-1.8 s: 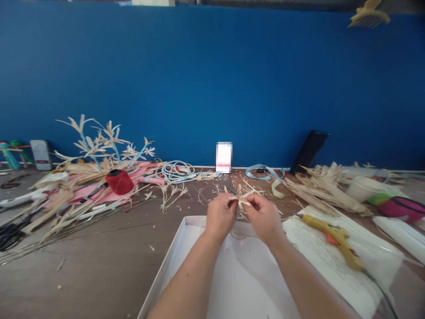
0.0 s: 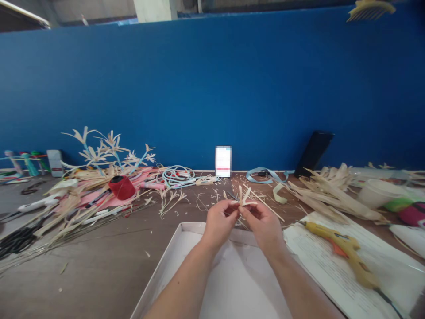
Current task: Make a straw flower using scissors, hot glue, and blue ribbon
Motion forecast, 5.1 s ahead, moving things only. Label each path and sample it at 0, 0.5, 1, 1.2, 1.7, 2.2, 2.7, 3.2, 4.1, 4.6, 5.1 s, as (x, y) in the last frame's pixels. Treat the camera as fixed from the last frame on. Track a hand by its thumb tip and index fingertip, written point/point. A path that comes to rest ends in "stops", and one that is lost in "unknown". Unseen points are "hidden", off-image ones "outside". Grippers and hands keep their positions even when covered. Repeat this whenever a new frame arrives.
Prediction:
pale straw flower: (241, 203) (240, 202) (242, 204) (247, 200) (243, 203) (238, 207) (237, 207) (237, 208) (234, 210) (232, 210) (237, 206)
left hand: (239, 210)/(240, 207) (239, 209)/(230, 201) (239, 210)/(233, 198) (240, 219)/(233, 192) (227, 199)/(228, 195) (233, 200)/(224, 184) (228, 197)/(221, 185) (225, 196)/(218, 184) (228, 201)/(221, 185) (230, 201)/(222, 186) (225, 194)/(215, 182)
right hand: (242, 207)/(242, 204) (242, 208)/(241, 204) (243, 208)/(238, 207) (246, 206)/(243, 209) (246, 206)/(242, 210) (241, 211)/(233, 212) (240, 212)/(235, 215) (240, 212)/(237, 217) (238, 216)/(230, 215) (237, 217)/(230, 218) (242, 211)/(237, 212)

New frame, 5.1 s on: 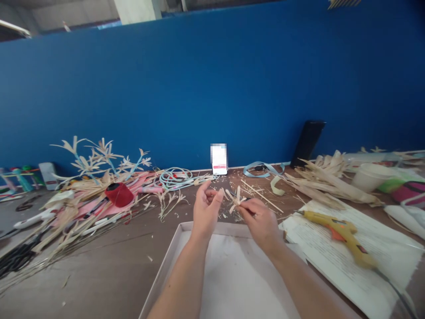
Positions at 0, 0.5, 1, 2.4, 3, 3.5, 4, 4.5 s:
left hand: (222, 192)/(211, 180) (238, 203)/(232, 192) (234, 199)/(232, 192) (240, 201)/(235, 196) (246, 211)/(237, 197) (246, 211)/(238, 197) (234, 198)/(229, 190) (239, 206)/(232, 192)

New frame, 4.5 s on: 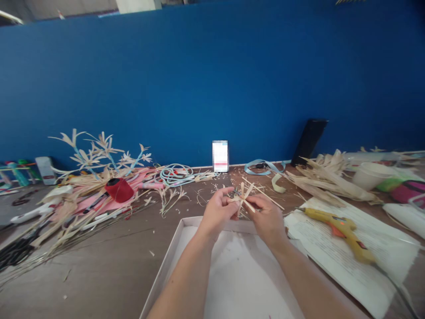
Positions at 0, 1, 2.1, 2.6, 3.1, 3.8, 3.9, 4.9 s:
pale straw flower: (242, 198) (236, 201) (236, 203) (243, 199) (250, 192) (249, 189) (248, 190) (245, 187)
left hand: (242, 202)/(234, 188) (233, 195)/(225, 181) (231, 194)/(222, 181) (224, 187)/(216, 179) (235, 196)/(232, 189) (246, 204)/(239, 191) (246, 203)/(237, 189) (241, 199)/(228, 183)
right hand: (246, 201)/(240, 198) (238, 207)/(232, 204) (239, 207)/(233, 205) (245, 202)/(240, 200) (249, 197)/(244, 193) (248, 196)/(244, 193) (248, 195)/(246, 194) (247, 197)/(244, 189)

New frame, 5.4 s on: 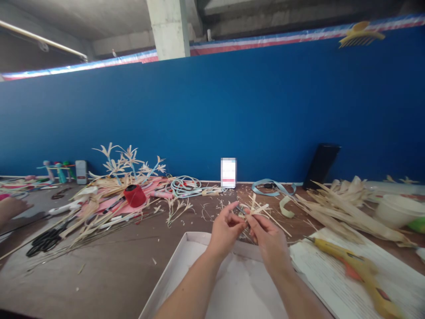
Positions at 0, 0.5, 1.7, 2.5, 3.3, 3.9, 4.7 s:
pale straw flower: (254, 210) (250, 213) (246, 212) (242, 215) (246, 222) stops
left hand: (248, 223)/(237, 203) (248, 225)/(239, 204) (245, 221)/(235, 201) (242, 218)/(242, 218) (246, 224)/(248, 219) stops
right hand: (250, 217)/(246, 212) (249, 219)/(245, 223) (248, 219)/(246, 220) (253, 215)/(250, 210) (252, 217)/(249, 217) (252, 215)/(251, 220) (251, 216)/(251, 220)

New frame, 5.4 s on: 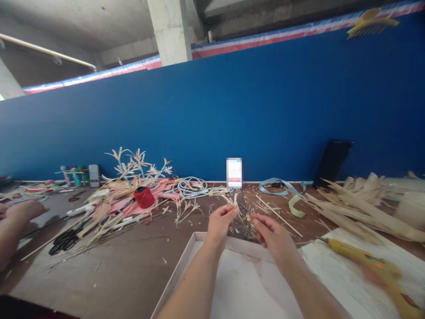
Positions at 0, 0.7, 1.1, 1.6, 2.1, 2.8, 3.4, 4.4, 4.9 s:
pale straw flower: (235, 205) (246, 213) (253, 219) (256, 222) (247, 204) (247, 205) (235, 201) (227, 197) (241, 202)
left hand: (238, 208)/(237, 210) (247, 217)/(246, 217) (252, 221)/(253, 220) (252, 222)/(254, 222) (240, 207)/(242, 205) (250, 220)/(248, 218) (238, 212)/(236, 213) (232, 205)/(233, 206) (245, 214)/(245, 215)
right hand: (253, 219)/(251, 216) (245, 225)/(241, 224) (250, 227)/(246, 223) (252, 227)/(247, 226) (248, 224)/(245, 222) (249, 223)/(247, 220) (249, 222)/(248, 216) (247, 226)/(244, 224) (248, 221)/(247, 217)

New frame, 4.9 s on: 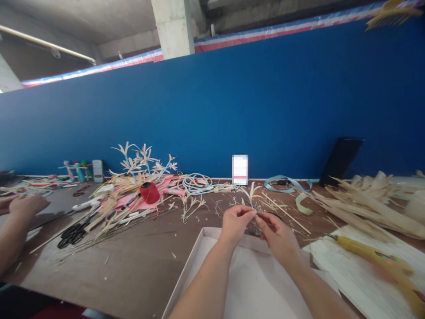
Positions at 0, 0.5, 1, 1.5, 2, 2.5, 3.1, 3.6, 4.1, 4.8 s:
pale straw flower: (251, 198) (251, 200) (236, 194) (232, 191) (229, 192) (222, 192) stops
small black-handled scissors: (268, 214) (268, 214) (268, 214) (266, 216) (273, 197) (253, 234) (253, 233) (251, 233) stops
left hand: (256, 211)/(255, 212) (257, 212)/(255, 214) (244, 203)/(243, 204) (241, 201)/(239, 203) (240, 202)/(237, 202) (233, 196)/(230, 200) (235, 197)/(232, 200) stops
right hand: (259, 217)/(256, 213) (257, 220)/(253, 219) (266, 216)/(267, 208) (271, 220)/(270, 216) (273, 202)/(269, 191) (251, 229)/(246, 227) (249, 224)/(244, 224) (248, 223)/(245, 227) stops

